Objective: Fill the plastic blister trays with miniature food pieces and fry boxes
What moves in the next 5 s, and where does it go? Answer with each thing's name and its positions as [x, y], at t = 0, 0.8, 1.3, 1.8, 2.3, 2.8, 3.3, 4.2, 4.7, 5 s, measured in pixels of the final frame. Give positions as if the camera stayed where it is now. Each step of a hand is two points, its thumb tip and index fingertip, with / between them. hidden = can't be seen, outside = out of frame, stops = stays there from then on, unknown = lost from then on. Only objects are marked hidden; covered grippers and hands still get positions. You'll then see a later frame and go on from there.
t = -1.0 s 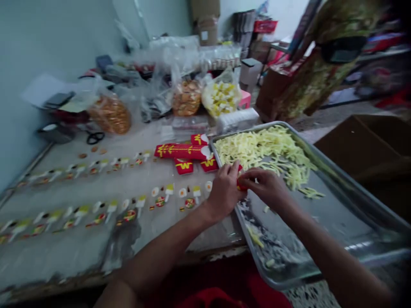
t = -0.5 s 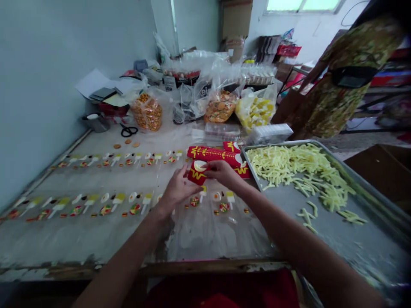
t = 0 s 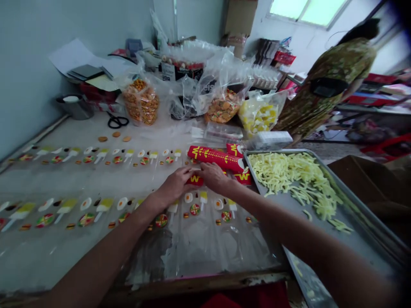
red fry box with yellow W: [234, 150] [241, 148] [237, 137] [260, 160] [290, 189] [292, 208] [300, 220] [309, 206] [296, 185] [289, 202]
small bunch of yellow toy fries: hidden hidden hidden hidden [349, 246] [335, 233] [327, 218] [312, 203] [299, 182] hidden
left hand: [197, 187]/[198, 172] [240, 150]/[243, 144] [255, 137]/[242, 132] unknown
right hand: [197, 177]/[193, 174] [246, 150]/[245, 154] [353, 217]/[346, 216] [346, 212]/[339, 209] [367, 241]/[368, 238] [347, 236]/[344, 236] [335, 229]/[333, 229] [356, 223]/[354, 225] [315, 220]/[322, 218] [309, 217]/[305, 219]

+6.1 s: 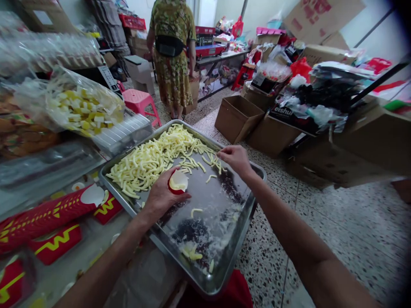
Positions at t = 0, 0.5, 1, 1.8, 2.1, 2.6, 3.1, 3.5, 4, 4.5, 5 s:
red fry box with yellow W: [178, 182] [187, 181] [190, 176] outside outside outside stops
red fry box with yellow W: hidden hidden hidden hidden hidden hidden [77, 204] [98, 207] [140, 190] [172, 188] [183, 194]
long stack of nested red fry boxes: [50, 217] [50, 217] [50, 217] [50, 217] [50, 217] [50, 217] [18, 233] [33, 228] stops
left hand: [192, 195]/[181, 168] [192, 195]/[186, 166] [197, 189]/[185, 166] outside outside outside [85, 217]/[79, 199] [115, 219]/[100, 182] [151, 198]/[128, 175] [177, 199]/[168, 173] [184, 205]/[180, 187]
right hand: [213, 156]/[215, 158] [206, 161]/[205, 159] [192, 175]/[192, 171] outside outside outside [73, 205]/[85, 207] [103, 218]/[107, 213] [189, 163]/[194, 163] [195, 166]/[193, 167] [192, 187]/[190, 186]

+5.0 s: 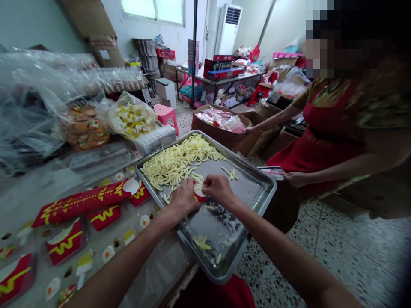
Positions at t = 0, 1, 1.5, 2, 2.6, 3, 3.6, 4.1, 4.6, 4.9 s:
red fry box with yellow W: [198, 192] [188, 190] [199, 189] [203, 177] [204, 187] [205, 185] [68, 248] outside outside outside
long stack of nested red fry boxes: [85, 201] [85, 201] [85, 201] [85, 201] [85, 201] [85, 201] [85, 201] [85, 201] [85, 201] [105, 200]
left hand: [198, 201]/[196, 185] [189, 198]/[185, 181] [202, 199]/[202, 181] [207, 186]/[205, 166] [207, 196]/[204, 177] [210, 189]/[206, 175] [123, 230]/[78, 213] outside outside [78, 229]/[79, 205]
right hand: [206, 187]/[204, 186] [199, 181]/[200, 180] [202, 194]/[200, 196] [229, 164]/[231, 170] [221, 171]/[223, 173] [208, 185]/[207, 190] [94, 235]/[107, 230] outside [8, 269]/[16, 267] [120, 189]/[132, 189]

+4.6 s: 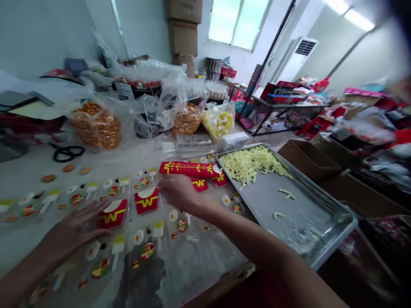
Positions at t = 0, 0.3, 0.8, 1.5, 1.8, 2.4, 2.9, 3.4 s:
red fry box with yellow W: hidden hidden [237, 168] [265, 185] [265, 176] [277, 194] [276, 197] [280, 193]
long stack of nested red fry boxes: [189, 169] [192, 171] [178, 169] stops
left hand: [110, 224]/[112, 204] [199, 181]/[199, 166] [238, 180]/[241, 160] [272, 194]/[267, 173] [274, 186]/[263, 166] [279, 203]/[277, 180] [278, 206]/[275, 187] [281, 200]/[284, 190]
right hand: [164, 188]/[162, 189] [215, 166]/[219, 170] [241, 175]/[238, 174] [293, 184]/[293, 174] [302, 190]/[298, 183] [294, 193]/[295, 196] [290, 196]/[289, 197] unknown

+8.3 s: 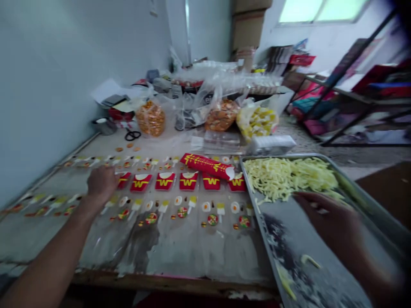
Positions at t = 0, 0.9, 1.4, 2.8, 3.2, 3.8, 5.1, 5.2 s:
red fry box with yellow W: hidden [250, 184] [242, 187] [282, 213] [322, 215] [304, 206] [322, 237] [304, 222]
left hand: [130, 169]/[127, 172] [240, 194]/[258, 172] [251, 201]/[249, 174] [280, 222]/[285, 202] [322, 231]/[330, 208] [306, 222]/[310, 194] [321, 258]/[334, 236] [310, 244]/[319, 220]
right hand: [286, 192]/[281, 194] [253, 191]/[253, 195] [320, 203]/[311, 193] [309, 230]/[308, 228] [329, 221]/[323, 223] [342, 259]/[337, 248] [322, 249]/[331, 251] [317, 234]/[321, 236]

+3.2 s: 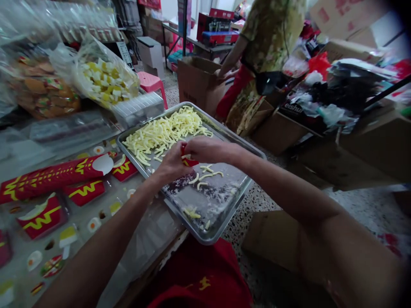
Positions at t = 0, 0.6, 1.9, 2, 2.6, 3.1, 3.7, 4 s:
red fry box with yellow W: [188, 156] [179, 156] [192, 172] [176, 171] [116, 178] [128, 179] [148, 171] [157, 162]
left hand: [192, 167]/[190, 147] [184, 167]/[179, 144] [197, 186]/[195, 167] [187, 183]/[182, 163] [133, 185]/[113, 162] [141, 187]/[123, 160] [151, 182]/[147, 162] [168, 172]/[158, 151]
right hand: [191, 157]/[189, 161] [210, 174]/[207, 169] [193, 181]/[194, 179] [182, 176]/[182, 176] [174, 170]/[173, 172] [165, 167]/[157, 165] [163, 161]/[161, 164] [162, 167]/[155, 171]

